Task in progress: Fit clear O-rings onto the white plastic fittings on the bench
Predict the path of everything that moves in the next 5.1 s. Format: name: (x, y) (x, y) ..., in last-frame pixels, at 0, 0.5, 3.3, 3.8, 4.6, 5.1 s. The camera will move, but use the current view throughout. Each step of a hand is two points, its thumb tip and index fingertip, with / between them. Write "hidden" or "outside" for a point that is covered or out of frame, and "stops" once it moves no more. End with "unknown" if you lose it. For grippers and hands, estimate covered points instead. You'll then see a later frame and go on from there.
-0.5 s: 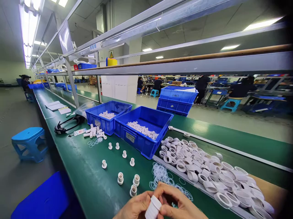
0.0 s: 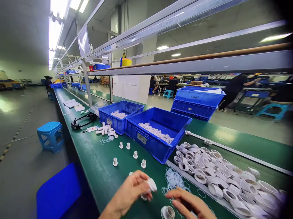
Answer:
white plastic collar ring: hidden hidden (162, 184) (144, 190) (153, 206) (153, 206)
white plastic fitting: (144, 196) (144, 196) (144, 196) (146, 188) (154, 202) (154, 202)
left hand: (151, 185)/(150, 183) (114, 158)/(118, 152) unknown

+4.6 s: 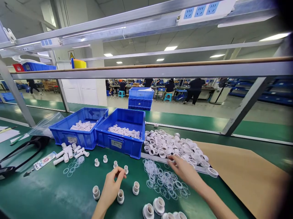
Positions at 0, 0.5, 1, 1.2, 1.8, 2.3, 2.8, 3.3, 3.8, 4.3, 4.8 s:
white plastic collar ring: hidden (170, 158) (136, 187) (137, 191) (138, 194) stops
white plastic collar ring: hidden hidden hidden hidden hidden hidden (150, 149) (146, 163) (128, 175) (125, 178) (130, 169)
left hand: (124, 170)/(126, 176) (119, 167)/(122, 173) (122, 170)/(124, 176) (123, 170)/(125, 177) (119, 167)/(122, 174) (118, 167)/(121, 173) (117, 167)/(120, 173) (122, 171)/(124, 175) (122, 176)/(125, 177) (121, 180)/(121, 181) (117, 169)/(118, 171)
right hand: (168, 161)/(167, 163) (166, 158)/(168, 161) (137, 192)/(138, 189) (137, 193)/(140, 194) (152, 149)/(155, 152) (146, 152)/(149, 153) (149, 150)/(149, 150) (151, 168)/(146, 167) (140, 174)/(130, 176) (138, 177)/(126, 180) (140, 171)/(131, 172)

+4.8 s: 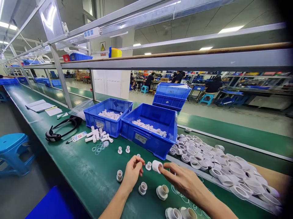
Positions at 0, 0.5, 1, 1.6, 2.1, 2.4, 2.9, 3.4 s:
white plastic collar ring: (157, 166) (186, 155) (169, 174) (157, 178) (146, 192) (151, 199) stops
white plastic fitting: (143, 188) (143, 188) (143, 188) (143, 188) (148, 190) (152, 196) stops
left hand: (142, 162)/(144, 164) (146, 161)/(146, 170) (147, 161)/(147, 169) (147, 162)/(147, 169) (139, 159)/(140, 166) (122, 163)/(124, 166) (119, 173)/(118, 169) (125, 180)/(123, 182)
right hand: (170, 172)/(159, 170) (184, 156)/(182, 165) (169, 166)/(176, 176) (162, 183)/(160, 186) (149, 197)/(149, 195) (163, 188)/(161, 191) (181, 148)/(183, 154) unknown

